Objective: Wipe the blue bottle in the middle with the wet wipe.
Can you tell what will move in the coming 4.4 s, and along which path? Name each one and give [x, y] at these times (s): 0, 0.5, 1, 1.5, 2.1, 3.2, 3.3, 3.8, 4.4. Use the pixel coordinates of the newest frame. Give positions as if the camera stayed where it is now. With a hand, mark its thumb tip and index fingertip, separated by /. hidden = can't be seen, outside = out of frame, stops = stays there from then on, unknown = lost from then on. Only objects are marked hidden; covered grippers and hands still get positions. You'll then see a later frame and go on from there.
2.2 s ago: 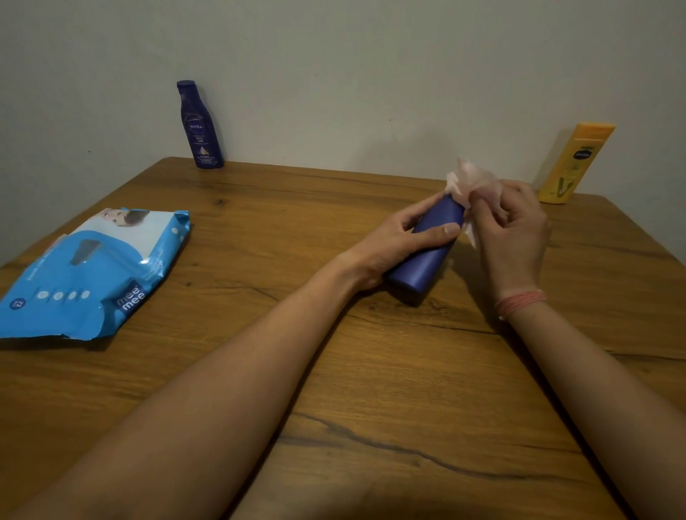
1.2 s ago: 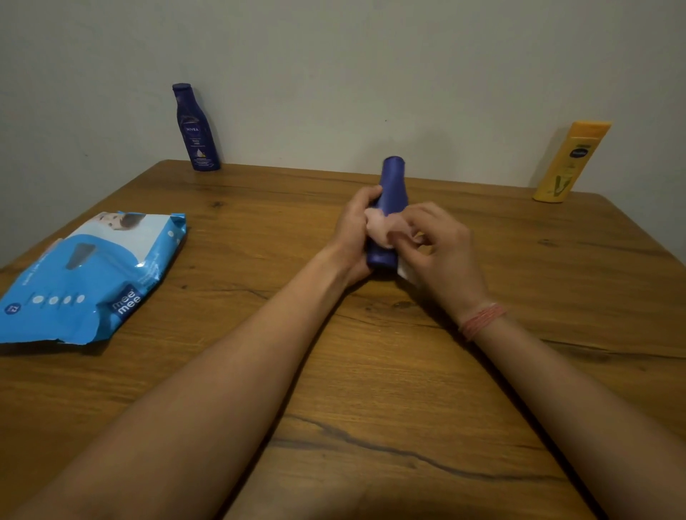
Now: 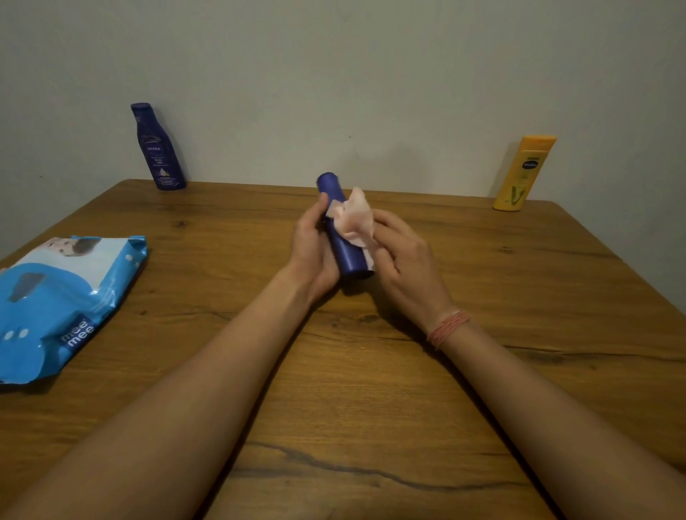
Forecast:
plain blue bottle: [343, 227] [341, 228] [333, 226] [378, 250] [376, 229] [352, 232] [338, 233] [330, 226] [331, 221]
pale pink wet wipe: [354, 220] [365, 229] [373, 243] [396, 237] [395, 249] [370, 255] [371, 254] [381, 257] [364, 225]
left hand: [342, 199]/[364, 206] [352, 196]/[351, 199] [332, 191]/[333, 194] [377, 205]/[393, 207] [377, 205]/[379, 198] [333, 194]/[350, 207] [316, 187]/[331, 201] [305, 182]/[317, 187] [300, 192]/[340, 204]
right hand: [376, 238]/[358, 219] [358, 248]/[366, 214] [357, 249]/[364, 258] [356, 251]/[364, 239] [360, 257]/[377, 231] [345, 252]/[363, 207] [356, 245]/[359, 215] [368, 244]/[361, 225] [362, 243]/[361, 205]

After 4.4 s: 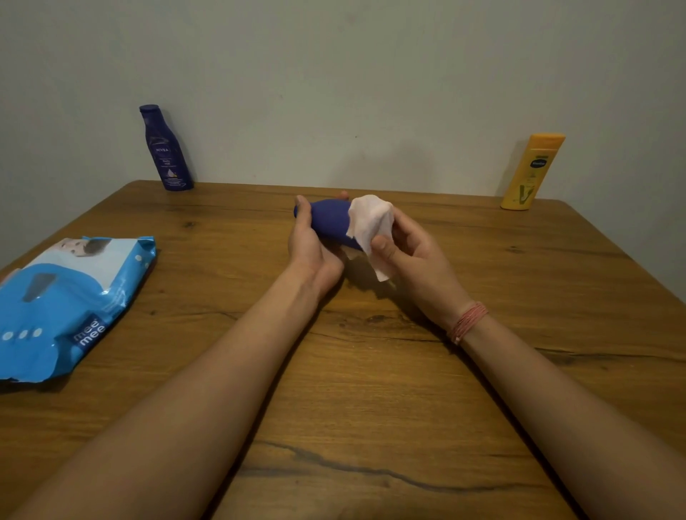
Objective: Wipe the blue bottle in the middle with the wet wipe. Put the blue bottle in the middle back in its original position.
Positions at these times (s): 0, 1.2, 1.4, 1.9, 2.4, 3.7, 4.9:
plain blue bottle: [338, 221] [374, 257] [389, 269] [392, 256] [399, 262] [358, 173] [353, 157]
pale pink wet wipe: [371, 225] [380, 260] [393, 259] [393, 232] [416, 229] [427, 232] [417, 238]
left hand: [307, 192]/[346, 204] [378, 201]/[399, 207] [382, 210]/[403, 197] [374, 210]/[382, 194] [381, 227]/[395, 190] [358, 148]/[346, 120] [184, 76]/[190, 67]
right hand: [370, 243]/[368, 206] [366, 271]/[351, 255] [379, 270]/[346, 260] [380, 249]/[373, 233] [401, 225]/[370, 228] [430, 220]/[447, 205] [422, 221]/[412, 204]

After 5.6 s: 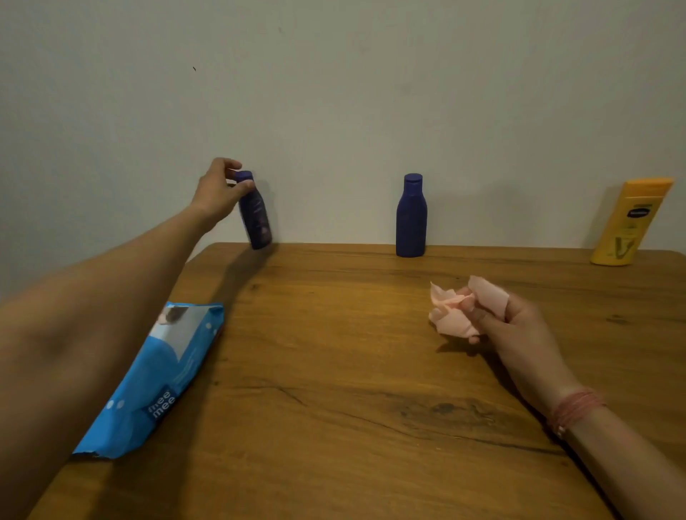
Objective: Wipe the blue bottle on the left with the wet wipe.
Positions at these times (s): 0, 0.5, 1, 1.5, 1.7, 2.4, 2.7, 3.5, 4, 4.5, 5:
blue Nivea lotion bottle: [253, 210] [377, 294] [395, 313] [387, 303] [399, 304] [432, 326] [409, 309] [434, 304] [399, 313] [378, 304] [379, 302]
pale pink wet wipe: [464, 307] [434, 306] [417, 315] [393, 325] [406, 314] [435, 279] [391, 301] [449, 267] [408, 295] [406, 303] [400, 302]
left hand: [254, 181]/[243, 170] [350, 233]/[366, 247] [363, 251]/[386, 258] [366, 258]/[388, 262] [378, 253]/[394, 249] [412, 269]/[433, 268] [392, 258]/[409, 254] [418, 265]/[426, 270] [365, 254]/[381, 266] [346, 255]/[354, 256] [348, 258]/[360, 257]
right hand: [468, 302]/[464, 283] [444, 310]/[442, 276] [413, 339]/[404, 322] [404, 350]/[385, 329] [417, 338]/[402, 315] [442, 314]/[432, 280] [404, 350]/[379, 319] [441, 322]/[440, 269] [405, 355]/[395, 298] [400, 362]/[392, 304] [398, 363]/[388, 306]

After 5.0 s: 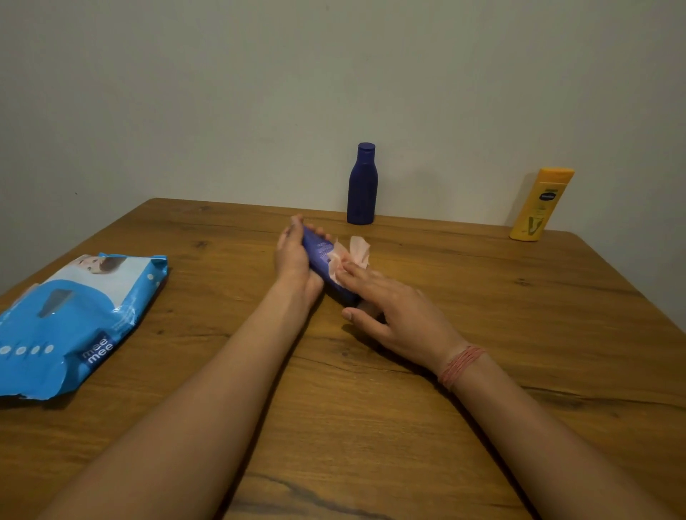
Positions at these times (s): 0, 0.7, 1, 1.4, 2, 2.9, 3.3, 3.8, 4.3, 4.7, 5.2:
blue Nivea lotion bottle: [329, 263] [353, 275] [338, 262] [354, 273] [359, 257] [367, 275] [363, 275] [357, 270] [349, 256] [351, 267] [370, 282]
pale pink wet wipe: [348, 257] [353, 248] [352, 258] [359, 245] [379, 242] [375, 233] [375, 233] [372, 239] [360, 252] [374, 243] [396, 229]
left hand: [302, 218]/[313, 219] [335, 216]/[347, 215] [313, 220]/[324, 216] [332, 220]/[345, 217] [341, 212]/[337, 212] [356, 225]/[368, 226] [350, 222]/[364, 228] [335, 222]/[354, 222] [328, 218]/[343, 223] [340, 216]/[359, 224] [378, 235]/[395, 241]
right hand: [344, 312]/[337, 261] [341, 313]/[335, 256] [347, 301]/[338, 265] [347, 296]/[343, 253] [372, 289]/[370, 243] [352, 299]/[358, 238] [351, 295]/[357, 238] [359, 288]/[358, 245] [347, 300]/[341, 255] [344, 303]/[356, 245] [358, 281]/[376, 228]

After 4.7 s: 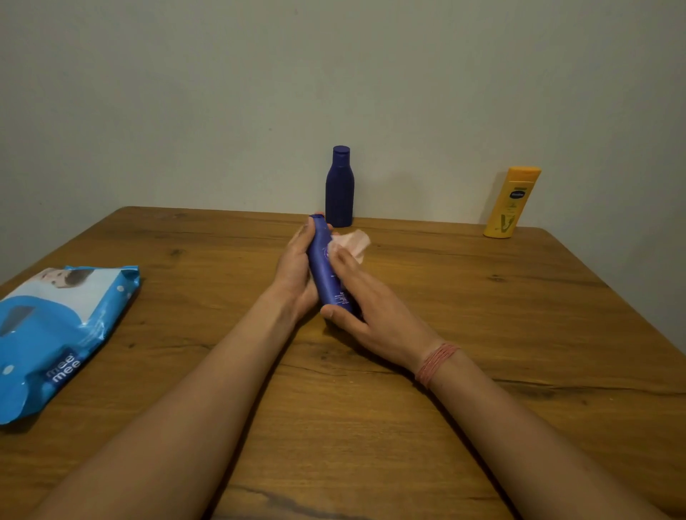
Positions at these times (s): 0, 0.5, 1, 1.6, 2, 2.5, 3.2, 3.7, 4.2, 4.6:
blue Nivea lotion bottle: [329, 270] [348, 285] [345, 288] [352, 276] [360, 280] [361, 294] [356, 287] [380, 290] [356, 241] [364, 256]
pale pink wet wipe: [349, 246] [370, 231] [365, 229] [380, 228] [395, 259] [394, 255] [397, 260] [420, 253] [411, 250] [405, 262]
left hand: [316, 219]/[335, 227] [354, 237]/[371, 243] [358, 236]/[377, 242] [364, 239]/[370, 227] [383, 259]/[387, 238] [375, 251]/[390, 254] [374, 242]/[387, 261] [393, 283]/[390, 241] [364, 262]/[367, 227] [363, 270]/[379, 237]
right hand: [321, 307]/[332, 248] [334, 284]/[351, 231] [343, 273]/[350, 228] [368, 264]/[366, 223] [396, 254]/[399, 228] [398, 242]/[391, 230] [398, 240]/[376, 236] [437, 233]/[412, 238] [416, 228]/[404, 222] [404, 238]/[388, 236]

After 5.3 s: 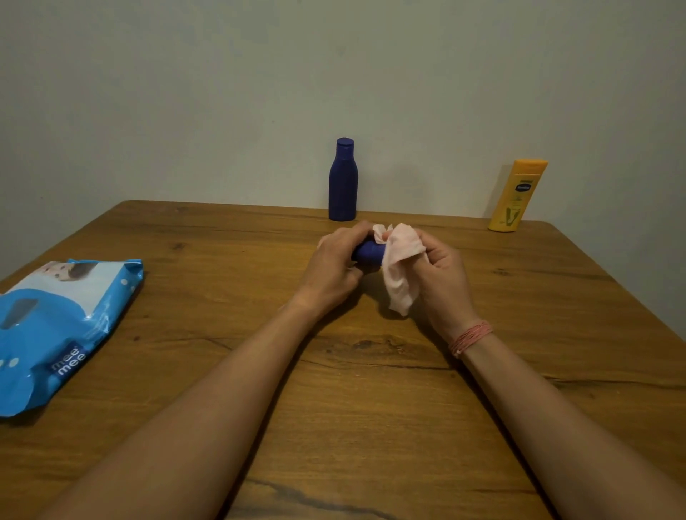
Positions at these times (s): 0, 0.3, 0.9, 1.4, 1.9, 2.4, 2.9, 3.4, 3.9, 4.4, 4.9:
blue Nivea lotion bottle: [366, 254] [366, 256] [369, 254] [366, 254] [374, 268] [383, 275] [391, 260] [387, 245] [403, 253] [390, 251] [395, 252]
pale pink wet wipe: [400, 258] [399, 259] [400, 259] [397, 257] [419, 254] [424, 257] [424, 258] [437, 243] [444, 237] [447, 243] [422, 242]
left hand: [365, 265]/[380, 236] [365, 265]/[380, 236] [365, 268]/[384, 235] [372, 267]/[386, 236] [395, 245]/[400, 237] [405, 272]/[403, 242] [401, 281]/[392, 238] [393, 254]/[392, 242] [406, 266]/[411, 254] [384, 246]/[417, 276] [382, 233]/[411, 270]
right hand: [392, 241]/[383, 232] [394, 239]/[383, 230] [396, 242]/[386, 232] [400, 236]/[389, 232] [421, 224]/[408, 213] [421, 232]/[412, 225] [431, 227]/[433, 214] [440, 225]/[430, 219] [437, 224]/[424, 227] [440, 223]/[415, 211] [402, 237]/[396, 228]

